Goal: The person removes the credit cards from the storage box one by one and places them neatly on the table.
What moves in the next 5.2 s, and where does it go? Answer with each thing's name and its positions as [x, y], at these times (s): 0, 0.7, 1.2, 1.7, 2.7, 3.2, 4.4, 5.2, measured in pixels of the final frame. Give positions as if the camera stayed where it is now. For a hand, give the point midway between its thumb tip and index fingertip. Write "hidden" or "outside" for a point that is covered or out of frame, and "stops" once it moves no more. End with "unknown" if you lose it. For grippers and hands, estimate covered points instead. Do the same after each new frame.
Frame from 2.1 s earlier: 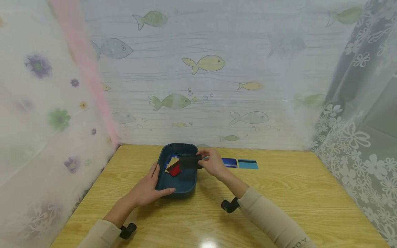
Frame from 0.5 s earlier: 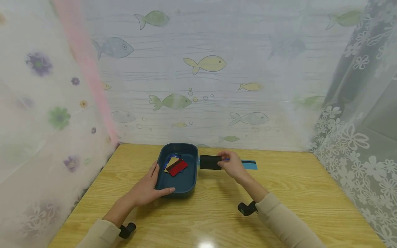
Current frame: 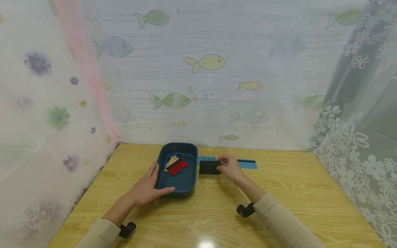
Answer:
right hand: [215, 164] [212, 169] [210, 169] [209, 170] [209, 170] [209, 170] [209, 171] [204, 164]

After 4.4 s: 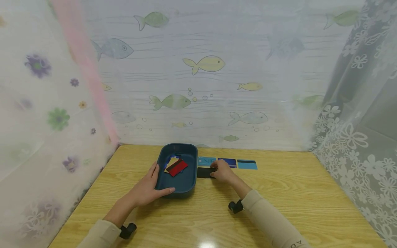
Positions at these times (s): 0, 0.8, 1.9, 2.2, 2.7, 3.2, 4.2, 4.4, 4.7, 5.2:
right hand: [208, 171] [204, 164] [184, 165] [179, 166] [173, 164] [172, 161] [174, 167] [174, 168] [175, 166] [174, 161]

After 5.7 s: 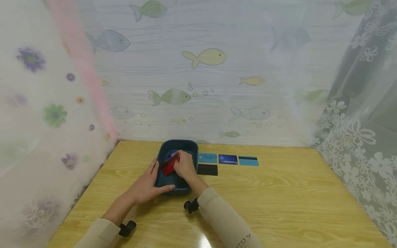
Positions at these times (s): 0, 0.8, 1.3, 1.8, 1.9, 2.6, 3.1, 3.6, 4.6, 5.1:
red card with black stripe: [171, 165] [173, 161] [179, 161] [182, 160] [183, 160] [191, 159] [195, 159] [198, 159] [217, 160] [226, 164]
right hand: [174, 157] [176, 152] [181, 154] [185, 153] [186, 152] [195, 152] [199, 153] [201, 154] [220, 156] [229, 161]

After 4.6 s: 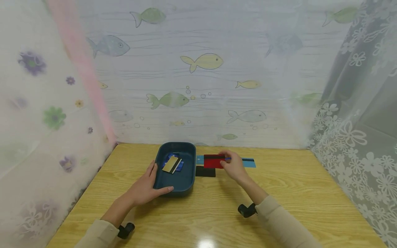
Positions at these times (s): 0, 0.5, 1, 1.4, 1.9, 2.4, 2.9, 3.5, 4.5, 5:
red card with black stripe: [215, 161] [223, 166] [228, 170] [227, 171] stops
right hand: [218, 158] [227, 162] [230, 166] [229, 168] [228, 169] [228, 170] [228, 171] [227, 171] [220, 166] [200, 162]

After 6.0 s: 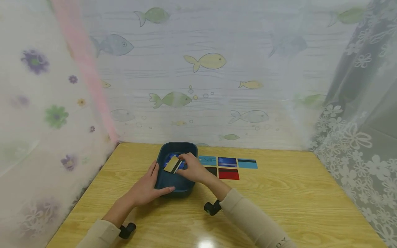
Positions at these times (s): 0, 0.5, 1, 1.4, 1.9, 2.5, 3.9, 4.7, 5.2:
gold card with black stripe: [173, 165] [172, 164] [172, 164] [172, 164] [172, 165] [173, 165] [174, 163] [182, 165] [187, 165]
right hand: [175, 164] [170, 160] [170, 159] [172, 162] [172, 164] [175, 161] [175, 155] [184, 158] [191, 158]

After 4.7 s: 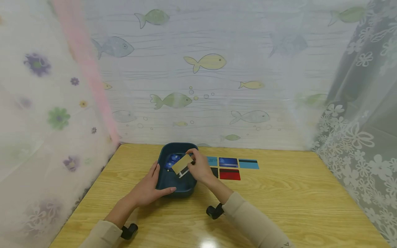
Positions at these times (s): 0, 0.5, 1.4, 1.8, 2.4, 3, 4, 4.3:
gold card with black stripe: [183, 165] [188, 165] [195, 164] [196, 165] [201, 162] [217, 167] [250, 173] [252, 173]
right hand: [185, 158] [192, 159] [198, 158] [199, 160] [204, 158] [220, 163] [252, 169] [255, 169]

